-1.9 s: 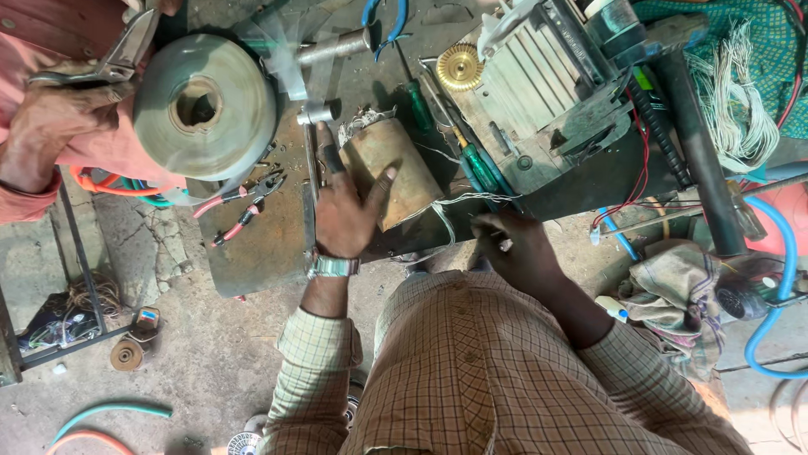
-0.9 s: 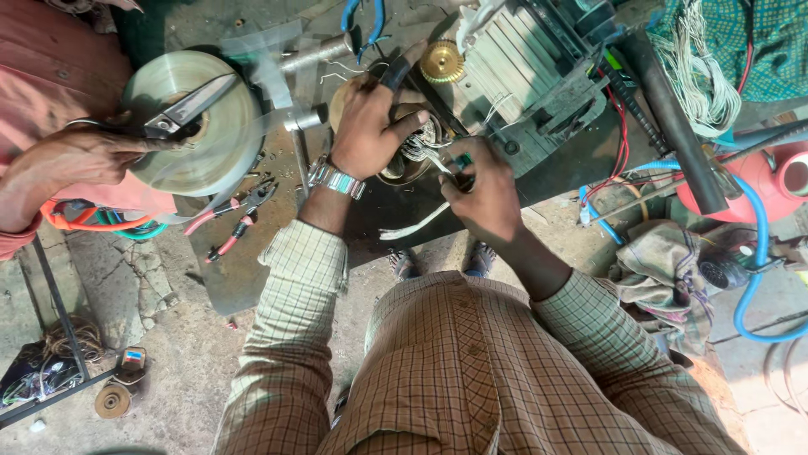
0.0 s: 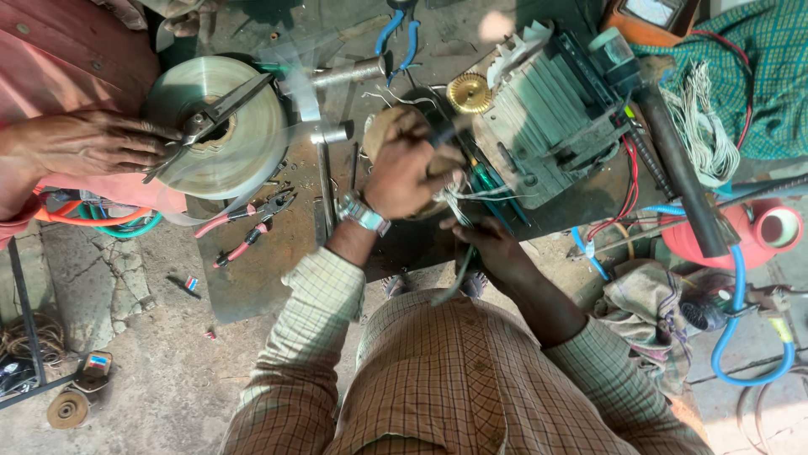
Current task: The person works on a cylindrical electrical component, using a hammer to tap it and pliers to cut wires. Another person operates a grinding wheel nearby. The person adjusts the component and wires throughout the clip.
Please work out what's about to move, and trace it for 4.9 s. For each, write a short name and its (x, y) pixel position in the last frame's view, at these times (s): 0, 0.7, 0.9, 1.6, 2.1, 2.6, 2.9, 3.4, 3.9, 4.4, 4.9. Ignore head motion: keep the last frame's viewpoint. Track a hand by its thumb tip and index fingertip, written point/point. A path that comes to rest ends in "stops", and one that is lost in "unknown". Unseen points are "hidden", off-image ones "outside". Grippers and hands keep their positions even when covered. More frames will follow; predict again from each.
cylindrical motor stator with white wires: (404, 158) (414, 163) (435, 166) (431, 165) (431, 164) (416, 169) (416, 169) (414, 163) (424, 174) (434, 199) (429, 202)
red-handled pliers: (251, 222) (251, 222) (251, 222) (248, 235) (267, 215) (314, 246) (434, 213) (561, 218) (538, 253) (523, 246) (526, 253)
left hand: (462, 173)/(467, 131) (479, 198)/(483, 150) (409, 197)/(397, 170) (268, 224)/(251, 177) (284, 231)/(264, 215) (297, 234)/(267, 209) (423, 207)/(390, 177) (436, 206)/(478, 164) (413, 175)/(437, 137) (448, 221)/(452, 146) (475, 225)/(445, 142)
right hand: (463, 231)/(449, 229) (486, 226)/(481, 228) (491, 222)/(488, 222) (489, 222)/(487, 224) (485, 224)/(482, 215) (497, 208)/(499, 201) (437, 266)/(432, 240) (543, 243)/(537, 234) (537, 274)/(522, 260) (519, 266)/(503, 258) (522, 275)/(506, 268)

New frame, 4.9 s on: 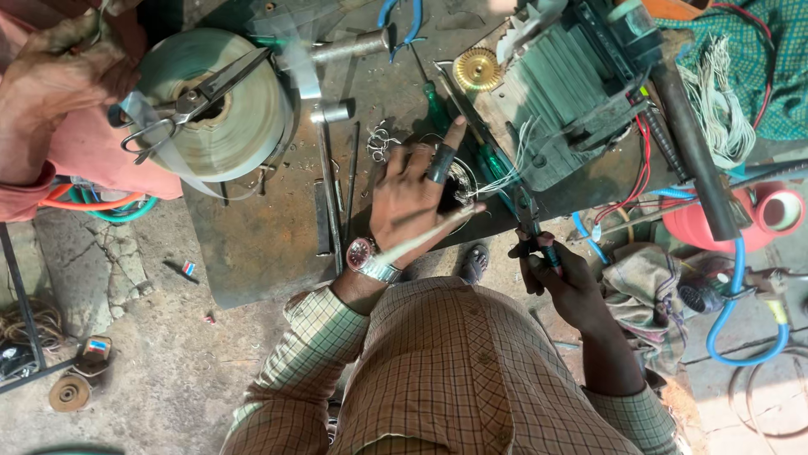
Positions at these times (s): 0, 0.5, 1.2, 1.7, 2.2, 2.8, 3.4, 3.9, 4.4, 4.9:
cylindrical motor stator with white wires: (437, 185) (437, 195) (440, 192) (436, 199) (420, 205) (422, 206) (431, 210) (443, 199) (451, 212) (454, 217)
red-handled pliers: (535, 238) (530, 244) (484, 261) (445, 276) (418, 265) (450, 260) (482, 251) (479, 249) (494, 263) (502, 280)
left hand: (484, 209)/(456, 121) (445, 191)/(435, 123) (468, 184)/(444, 111) (457, 193)/(430, 125) (427, 207)/(413, 142) (397, 193)/(424, 139) (412, 202)/(416, 127) (416, 191)/(432, 105) (436, 207)/(463, 123) (448, 217)/(475, 150)
right hand: (531, 260)/(515, 253) (528, 268)/(513, 258) (500, 284)/(479, 284) (460, 277)/(429, 276) (429, 276)/(400, 268) (446, 303)/(445, 302) (500, 299)/(501, 296) (500, 302)/(499, 301) (506, 300)/(493, 284) (505, 298)/(492, 284)

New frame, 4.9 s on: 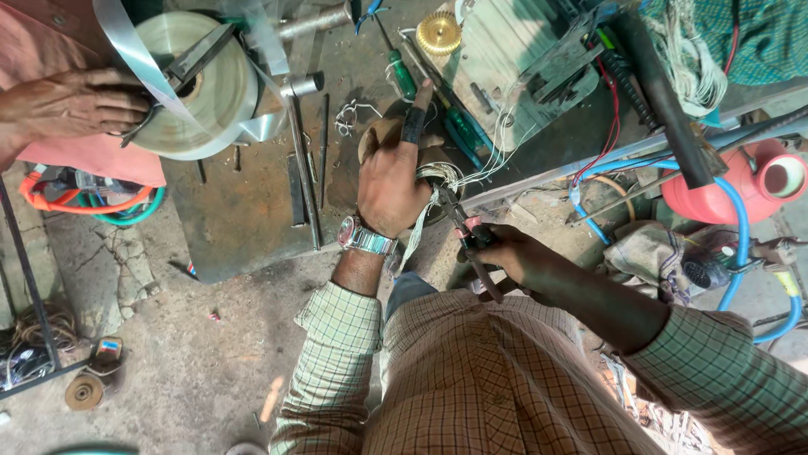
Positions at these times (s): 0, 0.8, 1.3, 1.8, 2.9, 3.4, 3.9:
cylindrical motor stator with white wires: (414, 171) (413, 162) (419, 164) (423, 170) (408, 176) (401, 164) (378, 143)
red-handled pliers: (467, 233) (461, 218) (467, 221) (464, 217) (448, 232) (445, 226) (447, 211)
left hand: (409, 172)/(418, 90) (418, 152)/(433, 123) (423, 155)/(442, 128) (415, 158)/(414, 135) (394, 170)/(427, 112) (379, 143)/(406, 125) (373, 121)/(394, 99)
right hand: (474, 253)/(464, 244) (474, 259)/(477, 246) (487, 263)/(472, 235) (475, 260)/(471, 242) (460, 274)/(464, 274) (468, 268)/(463, 254) (458, 223)/(449, 206)

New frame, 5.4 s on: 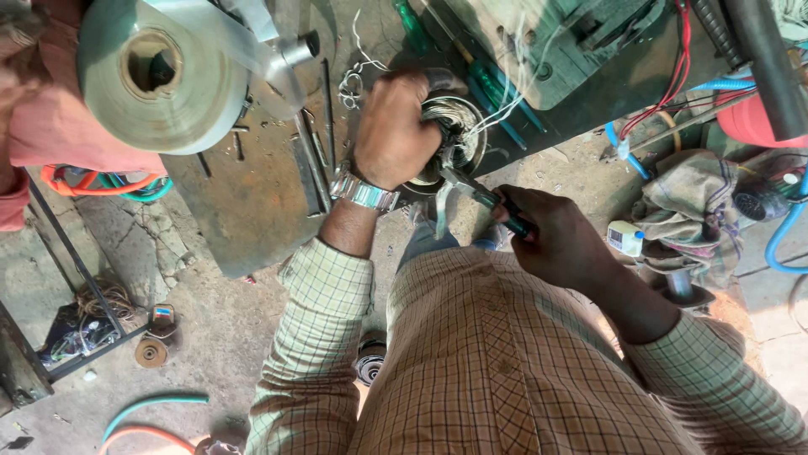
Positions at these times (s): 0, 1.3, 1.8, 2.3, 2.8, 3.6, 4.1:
cylindrical motor stator with white wires: (436, 136) (425, 106) (436, 106) (434, 108) (423, 107) (425, 112) (413, 115)
red-handled pliers: (490, 202) (548, 165) (538, 168) (536, 167) (515, 160) (522, 112) (547, 80)
left hand: (427, 118)/(459, 92) (437, 76)/(462, 40) (446, 64)/(457, 26) (435, 81)/(448, 38) (395, 89)/(410, 42) (398, 92)/(400, 59) (422, 122)/(424, 66)
right hand: (523, 237)/(498, 208) (550, 197)/(543, 180) (545, 200)/(531, 184) (536, 204)/(526, 187) (514, 185)/(501, 156) (529, 147)/(519, 117) (521, 165)/(533, 96)

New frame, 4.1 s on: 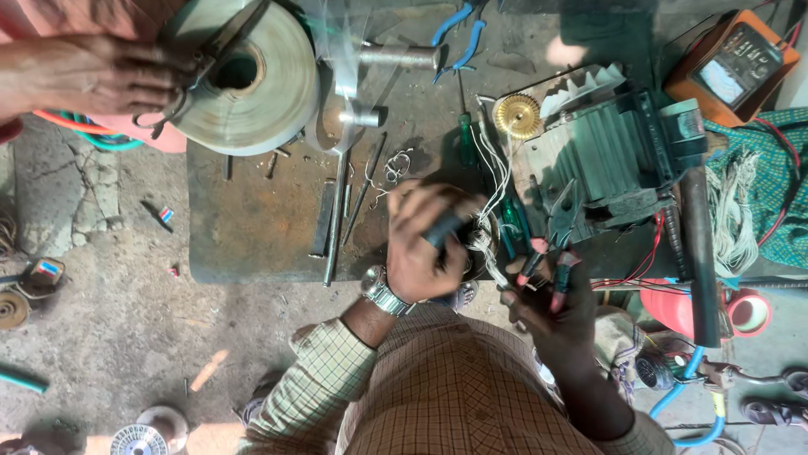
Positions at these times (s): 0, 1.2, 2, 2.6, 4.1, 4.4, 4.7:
cylindrical motor stator with white wires: (448, 234) (384, 177) (424, 174) (432, 179) (448, 188) (456, 189) (461, 205)
red-handled pliers: (553, 246) (425, 79) (439, 86) (462, 89) (512, 143) (508, 123) (516, 141)
left hand: (452, 239)/(475, 205) (376, 158)/(357, 145) (445, 219)/(447, 200) (449, 229)/(446, 215) (462, 233)/(479, 225) (467, 239)/(489, 232) (478, 248)/(488, 254)
right hand: (511, 302)/(539, 253) (413, 137)/(424, 83) (427, 145)/(441, 79) (463, 135)/(459, 78) (568, 179)/(522, 143) (549, 159)/(526, 100) (535, 179)/(530, 126)

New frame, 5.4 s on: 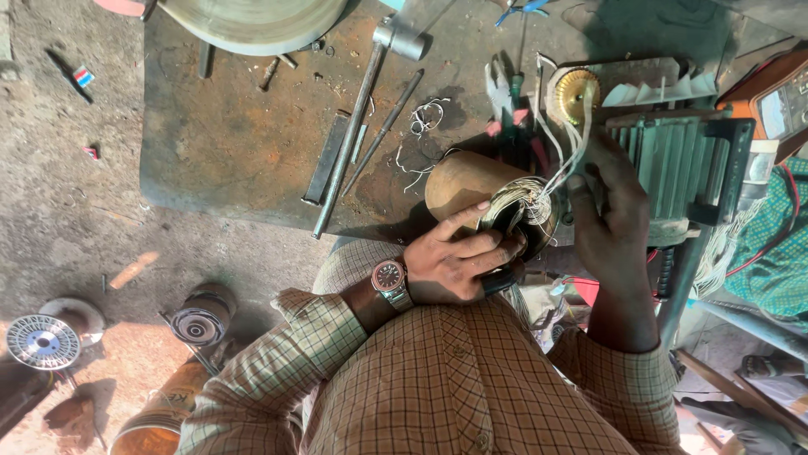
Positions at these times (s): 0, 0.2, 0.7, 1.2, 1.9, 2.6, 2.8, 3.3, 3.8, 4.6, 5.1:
cylindrical motor stator with white wires: (489, 205) (491, 205) (504, 217) (516, 219) (510, 201) (506, 203) (513, 207) (509, 216) (477, 197) (437, 179) (448, 201)
left hand: (486, 267)/(498, 259) (496, 259)/(523, 257) (492, 253)/(491, 157) (516, 274)/(531, 164) (540, 250)/(566, 152) (532, 257)/(538, 191) (531, 259)/(535, 187) (488, 213)/(474, 177) (456, 176)/(522, 119) (450, 226)/(519, 224) (446, 231)/(504, 215)
right hand: (575, 180)/(578, 147) (574, 230)/(577, 219) (568, 226)/(567, 220) (641, 192)/(581, 191) (644, 194)/(598, 214) (625, 195)/(583, 224) (644, 214)/(593, 239) (594, 265)/(547, 260) (589, 248)/(531, 223) (421, 265)/(422, 257) (428, 279)/(419, 282)

